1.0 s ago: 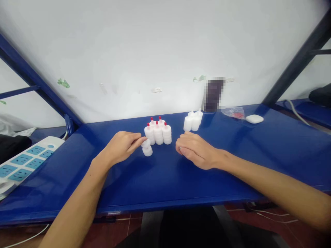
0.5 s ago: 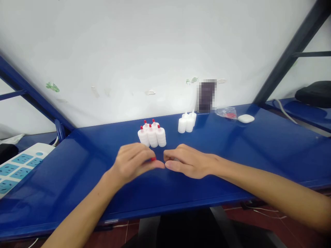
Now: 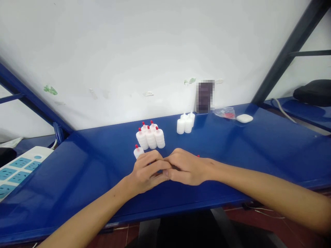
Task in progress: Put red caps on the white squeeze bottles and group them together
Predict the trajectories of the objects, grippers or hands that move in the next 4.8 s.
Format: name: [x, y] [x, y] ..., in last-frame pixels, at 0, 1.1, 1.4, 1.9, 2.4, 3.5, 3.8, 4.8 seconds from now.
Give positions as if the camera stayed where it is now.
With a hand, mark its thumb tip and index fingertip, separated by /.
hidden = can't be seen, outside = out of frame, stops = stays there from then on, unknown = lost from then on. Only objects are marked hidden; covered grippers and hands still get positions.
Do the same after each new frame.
white squeeze bottle: [188, 126] [188, 126] [188, 126] [188, 126] [188, 126] [188, 126] [188, 126] [190, 133]
small red cap: hidden [123, 143] [130, 144] [127, 142] [132, 142] hidden hidden hidden
left hand: [171, 171]/[170, 169] [131, 140]/[122, 150] [137, 140]/[125, 150] [133, 137]/[123, 147] [138, 139]/[127, 148] [145, 157]/[144, 164] [166, 172]/[160, 180] [189, 163]/[198, 157]
right hand: [164, 173]/[175, 175] [199, 105]/[200, 113] [206, 108]/[207, 114] [203, 107]/[206, 113] [202, 114]/[210, 119] [199, 104]/[202, 117] [187, 110]/[189, 114] [185, 126]/[193, 134]

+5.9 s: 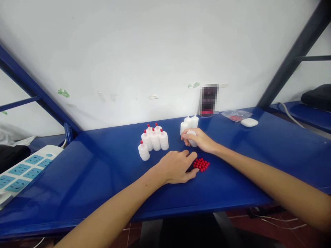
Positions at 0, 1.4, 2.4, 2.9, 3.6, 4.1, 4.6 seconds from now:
white squeeze bottle: [192, 138] [181, 155] [181, 164] [139, 138] hidden hidden hidden
small white squeeze bottle: hidden hidden hidden [189, 143] [183, 156] [176, 158] [170, 160]
left hand: [197, 171]/[191, 161] [172, 163]/[166, 170] [178, 171]/[170, 177] [136, 132]/[123, 143] [169, 160]/[158, 167] [182, 171]/[171, 172] [178, 162]/[163, 168]
right hand: [183, 135]/[183, 140] [176, 158]/[181, 157] [171, 172]/[186, 167] [174, 151]/[185, 149] [176, 159]/[182, 162] [175, 173]/[189, 172] [175, 157]/[180, 153]

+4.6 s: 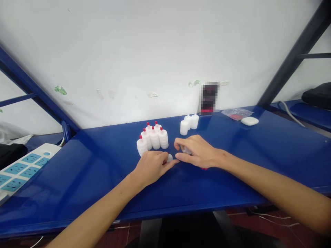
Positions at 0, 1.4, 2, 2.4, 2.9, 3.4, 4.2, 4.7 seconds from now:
small white squeeze bottle: [169, 158] [165, 151] [165, 151] [164, 151] [163, 151] [159, 149] [156, 149] [156, 149]
white squeeze bottle: [186, 149] hidden [187, 138] [184, 141] [186, 146] [177, 154] [191, 131] [189, 113]
small red cap: hidden [163, 146] [163, 146] [163, 146] [163, 146] [158, 144] [155, 145] [155, 145]
left hand: [177, 161]/[163, 167] [181, 169]/[181, 165] [161, 148]/[161, 146] [163, 152]/[164, 149] [131, 144]/[130, 151] [142, 158]/[140, 159] [136, 156]/[124, 160] [173, 213]/[162, 214]
right hand: [174, 156]/[180, 152] [179, 172]/[179, 171] [189, 142]/[184, 138] [183, 148]/[176, 142] [183, 153]/[180, 151] [176, 161]/[163, 157] [184, 127]/[184, 130] [181, 115]/[184, 110]

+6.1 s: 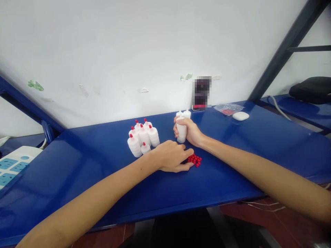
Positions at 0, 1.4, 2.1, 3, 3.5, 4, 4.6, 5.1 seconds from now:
white squeeze bottle: [181, 130] [181, 126] [171, 145] [172, 150] [175, 144] [177, 139] [178, 137] [170, 149]
small red cap: hidden [161, 160] [159, 148] [149, 145] [142, 143] [144, 142] [145, 142] [162, 151]
left hand: [192, 165]/[185, 157] [162, 161]/[161, 165] [161, 151]/[162, 153] [167, 158]/[164, 160] [149, 144]/[141, 157] [145, 142]/[136, 156] [147, 144]/[145, 143] [163, 153]/[166, 152]
right hand: [176, 122]/[176, 122] [168, 131]/[177, 132] [163, 151]/[166, 149] [160, 160]/[177, 157] [167, 139]/[177, 148] [170, 134]/[176, 144] [170, 128]/[174, 141] [163, 144]/[174, 152]

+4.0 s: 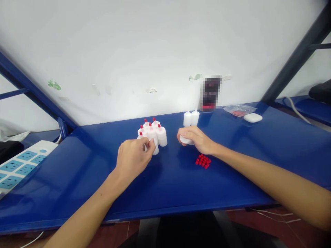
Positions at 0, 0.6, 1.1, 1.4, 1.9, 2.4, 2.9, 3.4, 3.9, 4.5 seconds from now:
white squeeze bottle: [186, 139] [187, 137] [178, 149] [180, 150] [182, 149] [186, 138] [186, 137] [187, 136] [185, 139] [188, 140]
small red cap: [153, 141] [154, 140] [171, 150] hidden hidden hidden hidden hidden hidden hidden
left hand: [153, 140]/[145, 154] [156, 142]/[154, 141] [172, 152]/[174, 151] [176, 157]/[179, 157] [174, 152]/[175, 150] [151, 131]/[150, 130] [156, 140]/[155, 141] [199, 165]/[191, 159] [179, 141]/[179, 139] [181, 146]/[184, 143]
right hand: [179, 133]/[185, 144] [179, 128]/[182, 141] [172, 143]/[182, 152] [170, 157]/[182, 155] [171, 150]/[185, 152] [179, 130]/[189, 141] [178, 130]/[188, 141] [180, 127]/[188, 140] [177, 131]/[183, 144] [178, 143]/[179, 150]

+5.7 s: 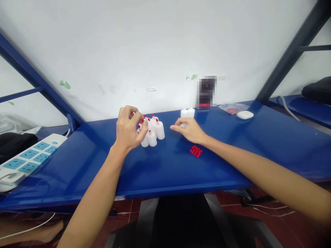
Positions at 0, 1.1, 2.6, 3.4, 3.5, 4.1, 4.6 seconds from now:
left hand: [146, 122]/[142, 123] [149, 124]/[147, 126] [152, 125]/[150, 124] [191, 155]/[187, 155] [195, 158]/[187, 151] [201, 156]/[186, 150] [195, 156]/[185, 153]

